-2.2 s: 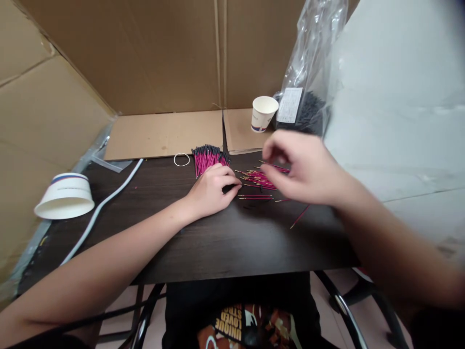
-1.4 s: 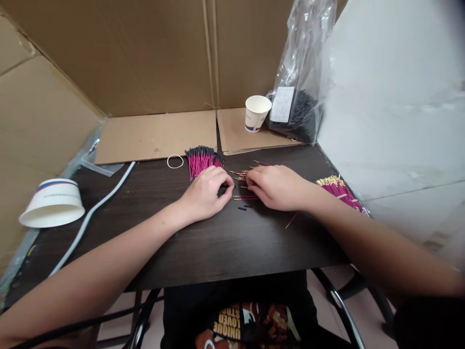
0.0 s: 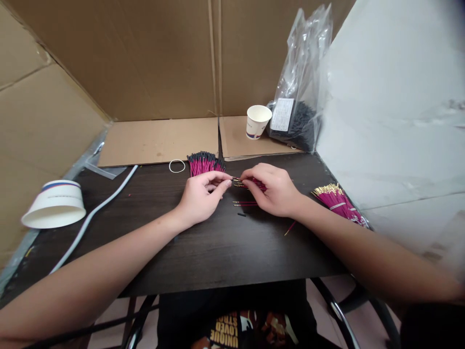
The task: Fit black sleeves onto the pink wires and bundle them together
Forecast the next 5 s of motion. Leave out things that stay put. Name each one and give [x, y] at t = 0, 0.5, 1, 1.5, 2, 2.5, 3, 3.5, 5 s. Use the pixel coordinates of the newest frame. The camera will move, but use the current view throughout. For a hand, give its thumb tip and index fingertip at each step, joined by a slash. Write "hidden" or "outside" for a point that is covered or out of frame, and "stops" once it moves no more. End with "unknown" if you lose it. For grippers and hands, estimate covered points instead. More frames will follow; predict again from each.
left hand: [232, 184]/[233, 180] [233, 186]/[234, 182] [234, 188]/[235, 185] [233, 187]/[235, 186] [234, 188]/[236, 186] [234, 188]/[235, 186] [234, 191]/[232, 177] [234, 188]/[234, 185] [238, 202]/[236, 211]

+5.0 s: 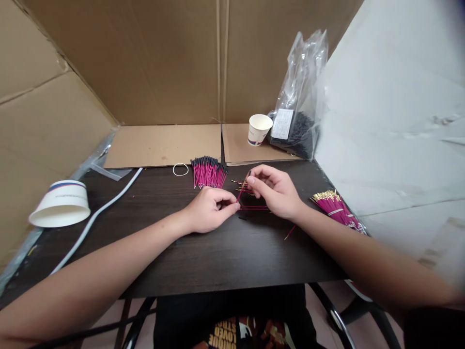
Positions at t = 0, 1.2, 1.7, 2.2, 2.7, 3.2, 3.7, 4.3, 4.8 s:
pink wire with gold tip: hidden [255, 171] [246, 180] [243, 184] [243, 185] [243, 189] [242, 192] [241, 192] [242, 185]
left hand: [240, 205]/[237, 214] [241, 217]/[241, 220] [237, 190]/[233, 188] [237, 187]/[232, 186] [236, 187]/[232, 185] [238, 192]/[236, 190] [240, 195]/[239, 193] [239, 195]/[239, 194] [238, 199]/[235, 186]
right hand: [246, 179]/[250, 183] [252, 173]/[245, 177] [246, 182]/[241, 184] [243, 189]/[247, 193] [245, 190]/[247, 196] [247, 191]/[243, 196] [245, 194]/[242, 199] [245, 194]/[242, 199] [245, 186]/[242, 189]

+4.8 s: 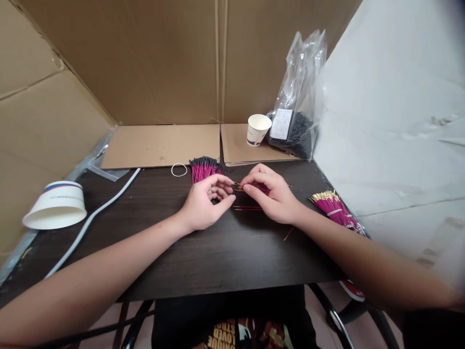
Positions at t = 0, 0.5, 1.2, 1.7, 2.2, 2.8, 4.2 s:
pink wire with gold tip: [241, 185] [240, 188] [206, 167] [207, 170] hidden hidden hidden
left hand: [237, 200]/[234, 187] [241, 202]/[240, 204] [208, 175]/[203, 182] [209, 178]/[204, 183] [210, 197]/[209, 153] [208, 193]/[208, 158] [227, 189]/[231, 183]
right hand: [244, 186]/[241, 189] [238, 189]/[238, 190] [244, 188]/[238, 181] [242, 188]/[236, 178] [240, 193]/[235, 183] [240, 195]/[236, 184] [239, 182]/[240, 185]

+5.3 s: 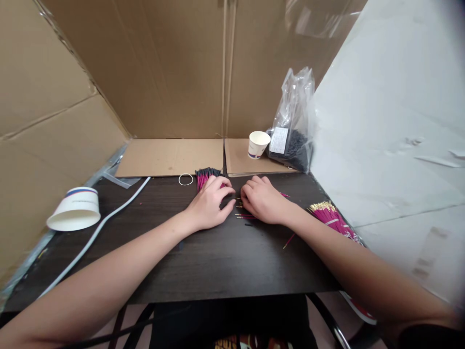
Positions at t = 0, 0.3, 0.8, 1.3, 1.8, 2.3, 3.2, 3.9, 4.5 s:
pink wire with gold tip: hidden hidden [240, 197] [243, 187] [244, 188] [245, 190] [244, 193] [244, 190] [240, 200]
small black sleeve: hidden hidden hidden [227, 185] [228, 186] [231, 190] [235, 192] [244, 179] hidden
left hand: [234, 199]/[236, 196] [236, 200]/[238, 197] [238, 197]/[238, 201] [228, 186]/[228, 189] [228, 186]/[228, 190] [229, 191]/[229, 194] [232, 196]/[233, 191] [233, 200]/[233, 196] [242, 203]/[240, 201]
right hand: [241, 197]/[245, 199] [242, 198]/[245, 200] [242, 198]/[241, 200] [252, 192]/[249, 194] [254, 191]/[251, 194] [255, 192]/[252, 195] [252, 194]/[250, 197] [243, 193]/[243, 197] [237, 207]/[241, 214]

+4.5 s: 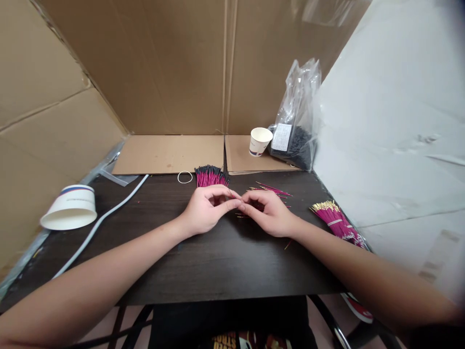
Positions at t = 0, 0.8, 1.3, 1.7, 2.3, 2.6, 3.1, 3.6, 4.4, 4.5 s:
pink wire with gold tip: [240, 200] [239, 198] [250, 186] [248, 186] [250, 190] hidden hidden hidden hidden hidden
left hand: [243, 203]/[241, 201] [236, 191]/[231, 193] [234, 192]/[233, 193] [244, 219]/[248, 220] [240, 215]/[248, 216] [239, 215]/[245, 217] [240, 207]/[240, 210] [238, 202]/[237, 206] stops
right hand: [237, 207]/[242, 214] [245, 202]/[248, 210] [258, 192]/[260, 198] [256, 192]/[256, 198] [257, 191]/[257, 194] [260, 195]/[259, 197] [264, 190]/[265, 193] [261, 193]/[263, 193] stops

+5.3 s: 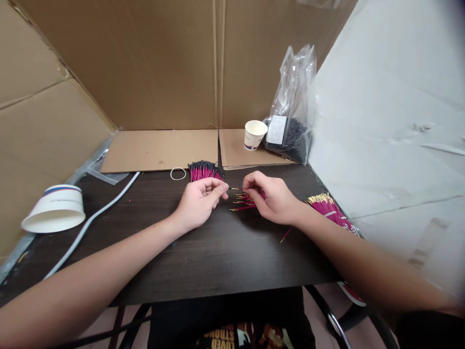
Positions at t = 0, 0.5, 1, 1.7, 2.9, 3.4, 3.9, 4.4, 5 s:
left hand: [231, 186]/[228, 191] [234, 192]/[232, 194] [234, 194]/[232, 193] [236, 199]/[232, 192] [232, 193]/[229, 191] [234, 198]/[233, 196] [235, 199]/[234, 197] [230, 193]/[230, 189] [232, 196]/[231, 193]
right hand: [249, 189]/[247, 191] [248, 193]/[245, 195] [247, 193]/[244, 196] [241, 194]/[245, 189] [253, 194]/[251, 193] [245, 195]/[243, 198] stops

